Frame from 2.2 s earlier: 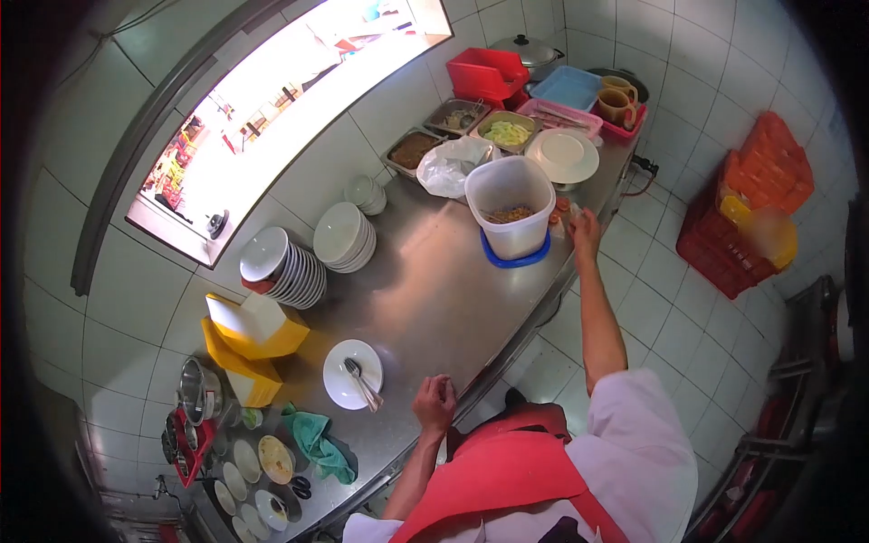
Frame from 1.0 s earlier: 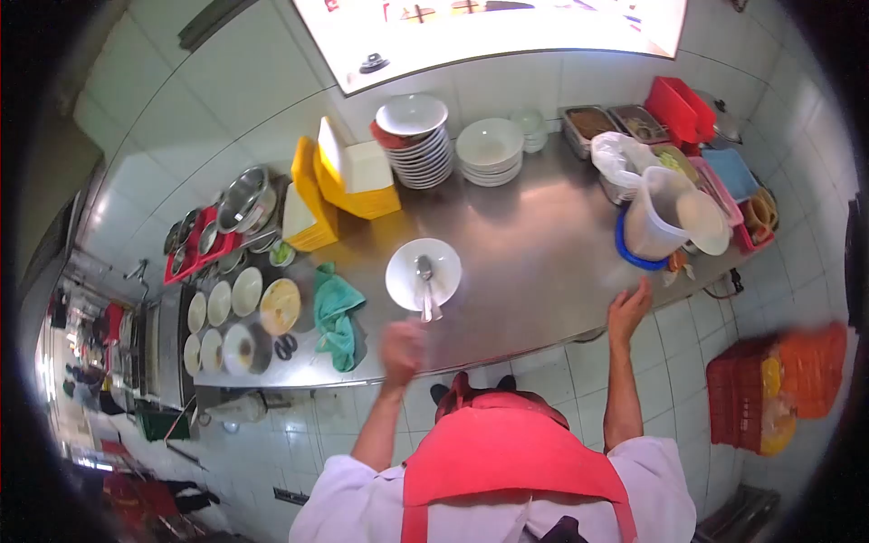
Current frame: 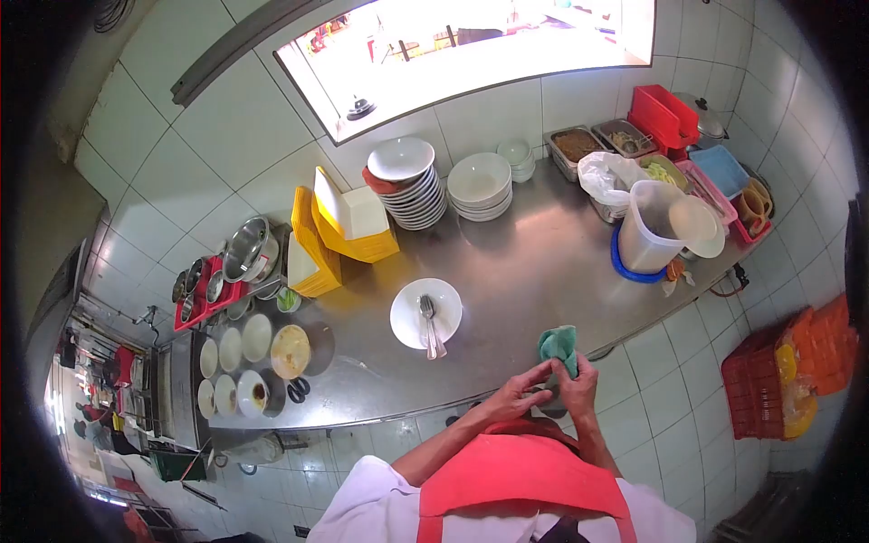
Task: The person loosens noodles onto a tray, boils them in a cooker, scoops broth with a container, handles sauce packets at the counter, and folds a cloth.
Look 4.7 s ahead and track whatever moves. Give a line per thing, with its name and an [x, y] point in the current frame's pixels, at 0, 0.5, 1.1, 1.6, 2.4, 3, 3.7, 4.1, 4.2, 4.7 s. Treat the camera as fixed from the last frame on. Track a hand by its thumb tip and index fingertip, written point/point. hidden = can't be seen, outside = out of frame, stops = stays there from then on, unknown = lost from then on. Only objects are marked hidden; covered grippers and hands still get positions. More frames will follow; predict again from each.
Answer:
green cloth: [558, 350] [566, 194] [591, 373] [627, 441] [568, 306] [601, 286] [570, 290] [573, 310] stops
left hand: [549, 399]/[555, 363] [420, 404]/[419, 392] [381, 315]/[380, 307] [540, 321]/[557, 310] [554, 308]/[551, 304] [546, 287]/[555, 274] [513, 307]/[518, 292] [529, 311]/[524, 299] [534, 306]/[530, 296] [531, 312]/[527, 302]
right hand: [554, 363]/[560, 360] [572, 215]/[576, 195] [596, 399]/[594, 388] [643, 440]/[639, 451] [594, 293]/[584, 277] [640, 268]/[639, 256] [607, 261]/[595, 260] [664, 231]/[659, 214] [771, 224]/[766, 182] [802, 207]/[807, 155]

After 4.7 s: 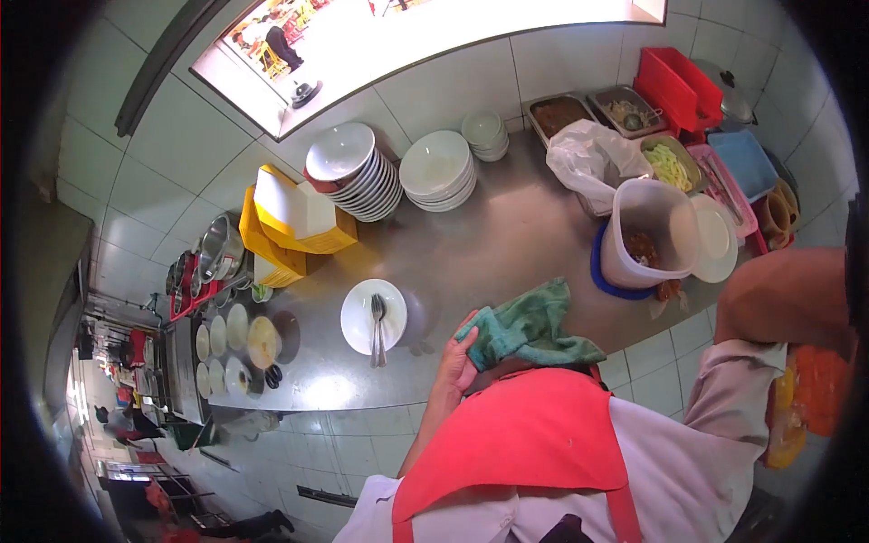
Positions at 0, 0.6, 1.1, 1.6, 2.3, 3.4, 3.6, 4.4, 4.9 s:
green cloth: [527, 331] [515, 332] [519, 329] [521, 327] [496, 330] [518, 337] [516, 336] [516, 328] [503, 313]
left hand: [477, 330]/[478, 313] [473, 328]/[479, 311] [474, 327]/[478, 312] [474, 329]/[477, 315] [466, 315]/[469, 314] [488, 342]/[499, 324] [493, 329]/[492, 319] [487, 325]/[486, 318] [482, 321]/[479, 317]

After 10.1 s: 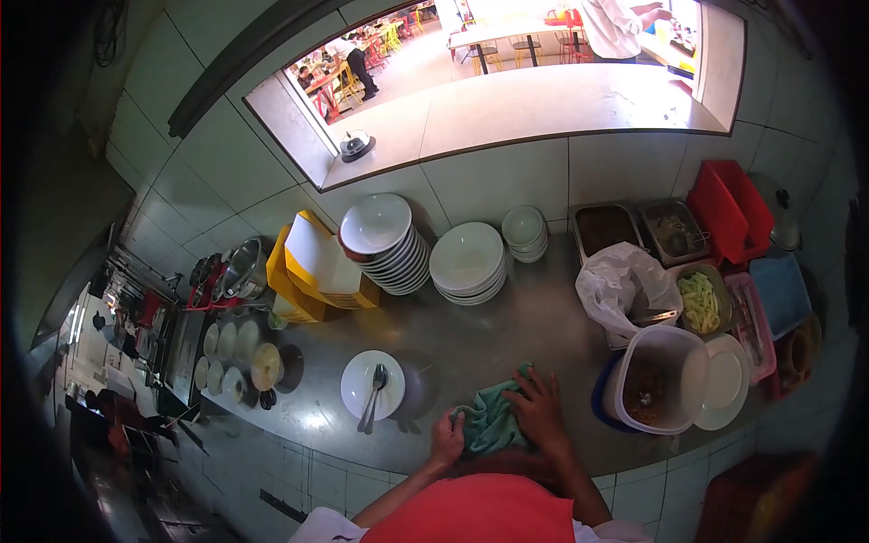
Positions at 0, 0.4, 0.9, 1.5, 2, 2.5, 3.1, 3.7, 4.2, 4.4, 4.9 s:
left hand: [462, 415]/[464, 412] [459, 414]/[464, 408] [464, 415]/[464, 408] [481, 425]/[473, 413] [488, 425]/[480, 415] [482, 423]/[481, 415] [483, 419]/[479, 413] [480, 419]/[477, 413] [477, 418]/[476, 412] [474, 419]/[473, 414] [466, 422]/[467, 415]
right hand: [514, 408]/[508, 396] [514, 408]/[508, 396] [515, 409]/[508, 397] [514, 409]/[508, 396] [514, 410]/[509, 397] [515, 408]/[509, 394] [514, 405]/[510, 393] [513, 407]/[509, 394] [517, 492]/[510, 456] outside outside/[562, 536]

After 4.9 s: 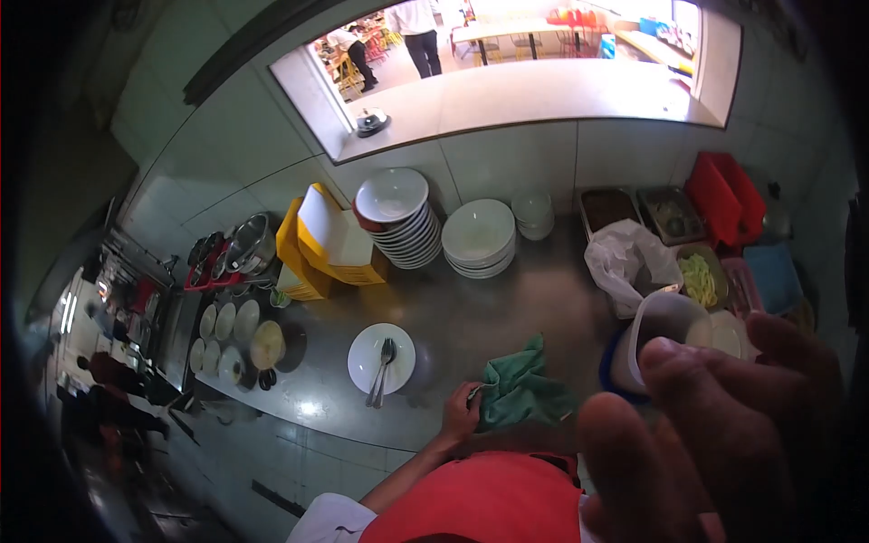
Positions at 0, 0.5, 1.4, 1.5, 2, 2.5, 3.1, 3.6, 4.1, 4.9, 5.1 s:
left hand: [480, 393]/[481, 385] [485, 386]/[486, 380] [507, 391]/[496, 383] [507, 388]/[496, 383] [505, 385]/[496, 380] [497, 382]/[489, 374] stops
right hand: [649, 465]/[661, 403] [526, 357]/[525, 335] [510, 376]/[519, 374] [510, 375]/[520, 371] [511, 371]/[523, 370] stops

